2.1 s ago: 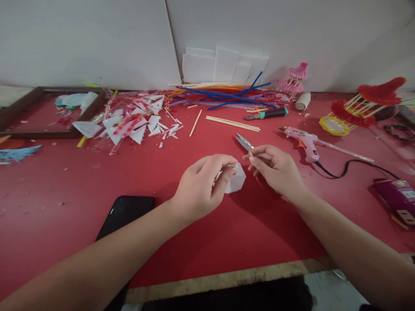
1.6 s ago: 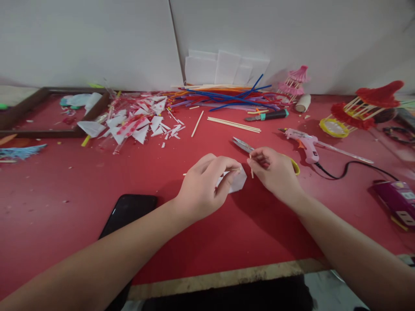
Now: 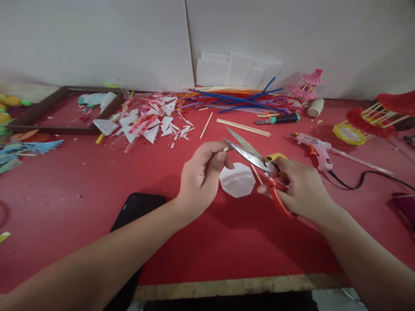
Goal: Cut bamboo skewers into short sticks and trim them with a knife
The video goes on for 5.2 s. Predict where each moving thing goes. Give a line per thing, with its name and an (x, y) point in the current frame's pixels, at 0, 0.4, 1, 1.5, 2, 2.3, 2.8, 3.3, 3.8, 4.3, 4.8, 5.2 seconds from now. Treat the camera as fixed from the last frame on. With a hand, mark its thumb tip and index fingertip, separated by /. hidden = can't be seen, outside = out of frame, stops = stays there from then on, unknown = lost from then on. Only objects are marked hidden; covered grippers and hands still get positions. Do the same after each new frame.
scissors with yellow and red handles: (268, 166) (263, 167) (264, 168) (253, 162) (240, 148) (230, 137) (215, 128) (267, 150) (271, 157) stops
white octagon cutout: (237, 180) (237, 180) (237, 180) (237, 180) (237, 180) (237, 180) (237, 180) (237, 180) (237, 180) (237, 180) (234, 175) (232, 151)
long bamboo skewer: (224, 150) (226, 151) (229, 154) hidden hidden hidden (201, 178) (218, 186) (236, 196) (210, 153) (195, 143) (200, 138)
short bamboo stick: (257, 175) (257, 175) (257, 175) (257, 175) (257, 175) (257, 175) (257, 175) (257, 175) (257, 175) (256, 169) (241, 190) (247, 180)
left hand: (223, 154)/(231, 157) (224, 154)/(230, 159) (224, 157)/(231, 164) (218, 155)/(225, 160) (202, 147)/(211, 153) (195, 138)/(207, 145) (202, 136)/(204, 161) (232, 155)/(230, 170) (239, 165)/(238, 164) (230, 155)/(227, 153) (199, 134)/(208, 157) (221, 148)/(226, 160)
right hand: (262, 184)/(280, 180) (264, 184)/(282, 183) (265, 183)/(285, 183) (250, 183)/(267, 174) (242, 169)/(260, 159) (234, 158)/(254, 150) (212, 144)/(231, 143) (265, 165)/(278, 164) (279, 169)/(277, 166) (264, 173)/(258, 169) (242, 191)/(240, 191) (256, 151)/(253, 144)

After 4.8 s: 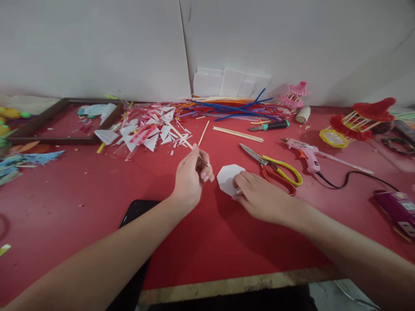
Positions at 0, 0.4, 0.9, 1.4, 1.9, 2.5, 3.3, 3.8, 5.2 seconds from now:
white octagon cutout: (231, 179) (230, 159) stops
long bamboo skewer: (195, 151) (199, 146) (220, 169) (229, 164) (236, 163) (238, 164) (250, 154) (234, 169) (238, 172)
short bamboo stick: (238, 192) (241, 183) (246, 170) (244, 180) (240, 178) (237, 175) (245, 170) (236, 178) (237, 180)
left hand: (198, 142)/(207, 163) (218, 155)/(223, 165) (226, 176)/(232, 178) (227, 177)/(233, 177) (228, 178)/(235, 178) (231, 178)/(237, 176) (237, 176)/(238, 169) (235, 182)/(236, 183) (236, 186)/(238, 185)
right hand: (239, 194)/(237, 194) (250, 156)/(248, 150) (247, 171)/(243, 178) (246, 183)/(239, 172) (236, 183)/(238, 171) (235, 181)/(234, 183) (240, 175)/(241, 178) (234, 185)/(233, 189) (241, 184)/(237, 181)

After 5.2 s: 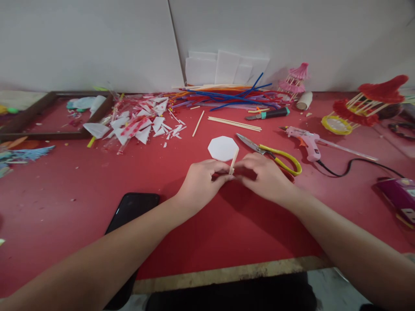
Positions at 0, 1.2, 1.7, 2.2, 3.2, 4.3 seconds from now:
scissors with yellow and red handles: (261, 150) (281, 166) (300, 182) (296, 193) (292, 199) (289, 199)
long bamboo skewer: (233, 162) (234, 161) (237, 176) (240, 188) stops
short bamboo stick: (231, 171) (232, 172) (239, 195) (241, 207) (240, 211) (239, 211)
left hand: (231, 177)/(233, 176) (231, 175)/(232, 181) (247, 199)/(241, 198) (250, 210)/(242, 209) (251, 215)/(241, 212) (251, 215)/(242, 214)
right hand: (236, 175)/(232, 172) (292, 177)/(310, 172) (311, 197)/(325, 194) (312, 209)/(329, 204) (314, 223)/(323, 213) (309, 221)/(320, 209)

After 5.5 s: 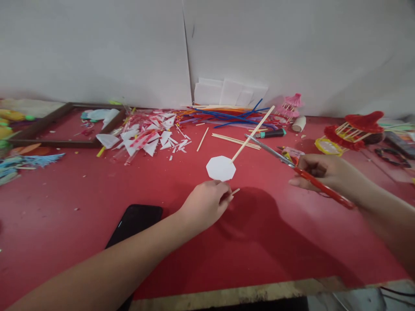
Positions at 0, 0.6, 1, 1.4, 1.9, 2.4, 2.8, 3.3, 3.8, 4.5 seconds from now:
scissors with yellow and red handles: (289, 162) (273, 175) (258, 186) (256, 191) (255, 195) (255, 193) (257, 194) (258, 195) stops
long bamboo skewer: (250, 136) (243, 149) (232, 162) (243, 179) (245, 183) (245, 177) (248, 178) (250, 180) (251, 182) (253, 184)
short bamboo stick: (234, 193) (225, 191) (225, 191) hidden hidden hidden hidden hidden hidden hidden
left hand: (230, 196)/(230, 200) (214, 170)/(216, 159) (226, 172)/(222, 173) (233, 187)/(232, 187) (230, 190)/(233, 190) (231, 187)/(234, 184) (233, 189)/(236, 190) (233, 188)/(236, 192) (233, 191)/(238, 195) (231, 193)/(238, 194)
right hand: (288, 183)/(309, 178) (269, 191)/(287, 185) (259, 202)/(271, 193) (255, 208)/(265, 198) (261, 210)/(269, 205) (262, 209)/(268, 204) (262, 210)/(269, 204) (264, 211)/(272, 203) (263, 214)/(272, 208) (264, 212)/(272, 204)

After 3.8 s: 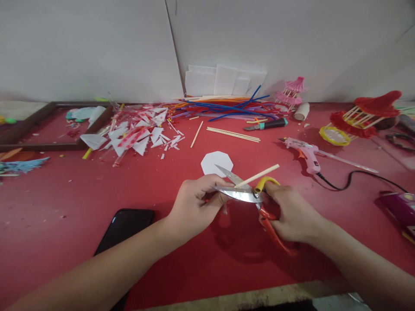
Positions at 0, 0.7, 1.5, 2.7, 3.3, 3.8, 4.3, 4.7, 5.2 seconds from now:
scissors with yellow and red handles: (257, 196) (257, 196) (257, 196) (256, 193) (260, 198) (259, 197) (257, 193) (263, 164) (257, 166)
long bamboo skewer: (248, 181) (250, 183) (249, 182) (247, 180) (253, 185) (250, 183) (245, 179) (224, 155) (245, 192)
left hand: (227, 192)/(233, 197) (225, 194)/(233, 195) (226, 196)/(235, 198) (229, 192)/(234, 191) (224, 200)/(234, 205) (227, 198)/(237, 200) (231, 190)/(236, 197) (217, 169)/(221, 178) (233, 198)/(235, 203)
right hand: (262, 213)/(272, 207) (264, 211)/(272, 203) (264, 212)/(273, 204) (263, 208)/(270, 201) (263, 210)/(273, 203) (263, 210)/(273, 203) (261, 208)/(269, 201) (268, 180)/(277, 168) (259, 197)/(247, 189)

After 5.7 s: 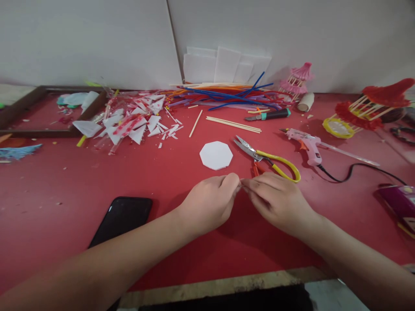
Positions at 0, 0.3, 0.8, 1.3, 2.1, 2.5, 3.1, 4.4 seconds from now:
short bamboo stick: hidden hidden hidden (249, 172) (245, 182) (242, 181) (242, 184) (237, 180)
left hand: (232, 190)/(232, 194) (230, 191)/(233, 195) (236, 187)/(234, 193) (235, 177)/(238, 181) (236, 182)/(241, 185) (239, 186)/(238, 189) (243, 190)/(243, 187) (236, 184)/(236, 187)
right hand: (252, 190)/(239, 189) (252, 192)/(240, 187) (253, 189)/(241, 183) (255, 179)/(253, 171) (240, 187)/(236, 190) (240, 184)/(241, 187) (247, 186)/(242, 195) (240, 186)/(241, 192)

